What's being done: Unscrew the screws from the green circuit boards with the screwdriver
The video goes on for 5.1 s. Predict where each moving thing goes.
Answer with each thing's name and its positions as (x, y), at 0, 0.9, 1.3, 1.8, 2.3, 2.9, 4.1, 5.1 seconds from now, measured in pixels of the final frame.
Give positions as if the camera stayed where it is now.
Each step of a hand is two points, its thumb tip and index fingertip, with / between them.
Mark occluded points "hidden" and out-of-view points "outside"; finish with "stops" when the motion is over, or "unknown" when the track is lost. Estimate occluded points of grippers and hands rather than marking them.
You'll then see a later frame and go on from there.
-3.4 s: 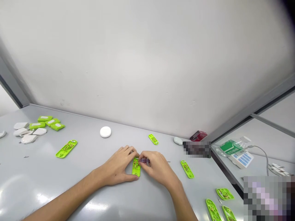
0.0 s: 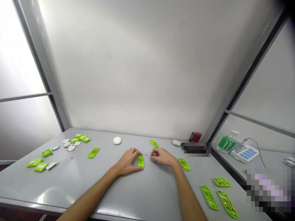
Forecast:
small red-handled screwdriver: (155, 154) (154, 142) (147, 147) (142, 150) (141, 151) (139, 152) (140, 150) (140, 149)
left hand: (143, 171)/(142, 158) (142, 175)/(141, 160) (142, 176)/(140, 160) (142, 176)/(139, 160) stops
right hand: (153, 158)/(153, 158) (150, 139)/(148, 140) (149, 140)/(148, 139) (142, 144)/(141, 144) (141, 144)/(140, 145) (139, 147)/(137, 144) (139, 146)/(140, 144) (139, 148)/(140, 143)

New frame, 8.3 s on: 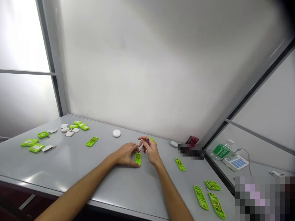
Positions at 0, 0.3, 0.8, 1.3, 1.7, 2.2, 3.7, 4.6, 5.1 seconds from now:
small red-handled screwdriver: (144, 145) (145, 144) (145, 145) (147, 147) (143, 151) (142, 152) (141, 152) (142, 152) (155, 149)
right hand: (143, 140)/(139, 140) (142, 139)/(140, 137) (144, 139)/(140, 139) (145, 140)/(141, 140) (139, 153)/(142, 157) (140, 154)/(140, 156) (141, 156)/(140, 157) (141, 154)/(138, 154) (153, 151)/(151, 152)

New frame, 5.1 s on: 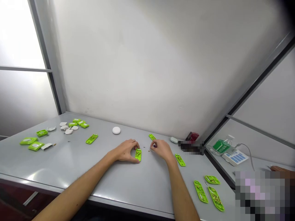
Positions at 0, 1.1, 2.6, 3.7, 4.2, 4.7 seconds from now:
small red-handled screwdriver: (155, 145) (155, 147) (152, 146) (152, 145) (152, 143) (157, 138)
right hand: (153, 148)/(152, 148) (154, 151)/(152, 150) (150, 149)/(149, 148) (150, 147)/(149, 148) (152, 144)/(150, 145) (154, 131)/(151, 133)

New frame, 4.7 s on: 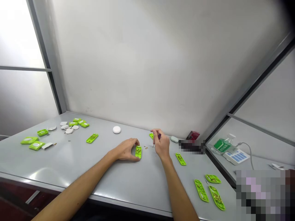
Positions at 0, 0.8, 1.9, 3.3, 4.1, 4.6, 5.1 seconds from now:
green circuit board casing: (138, 152) (138, 153) (136, 151) (135, 147) stops
small red-handled screwdriver: (157, 138) (144, 143) (147, 142) stops
left hand: (139, 159)/(138, 147) (138, 160)/(138, 149) (139, 155)/(139, 150) (140, 150)/(139, 146) (140, 149)/(139, 143) (141, 149)/(138, 146) (139, 144)/(138, 146)
right hand: (154, 130)/(151, 132) (142, 140)/(140, 145) (149, 131)/(147, 137) (151, 133)/(149, 139) unknown

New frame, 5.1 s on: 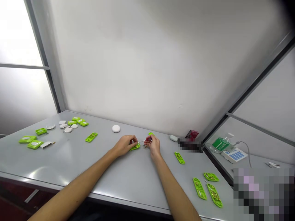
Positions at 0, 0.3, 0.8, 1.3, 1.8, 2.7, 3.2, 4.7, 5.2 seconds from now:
small red-handled screwdriver: (146, 141) (147, 141) (147, 140) (154, 138) (146, 141) (147, 140) (146, 139) (145, 141) (145, 141)
left hand: (138, 143)/(137, 145) (138, 143)/(135, 145) (136, 143)/(136, 145) (139, 140)/(137, 139) (137, 136)/(137, 134) (138, 136)/(137, 141) (138, 136)/(137, 140) (132, 143)/(132, 144) (132, 143)/(131, 146)

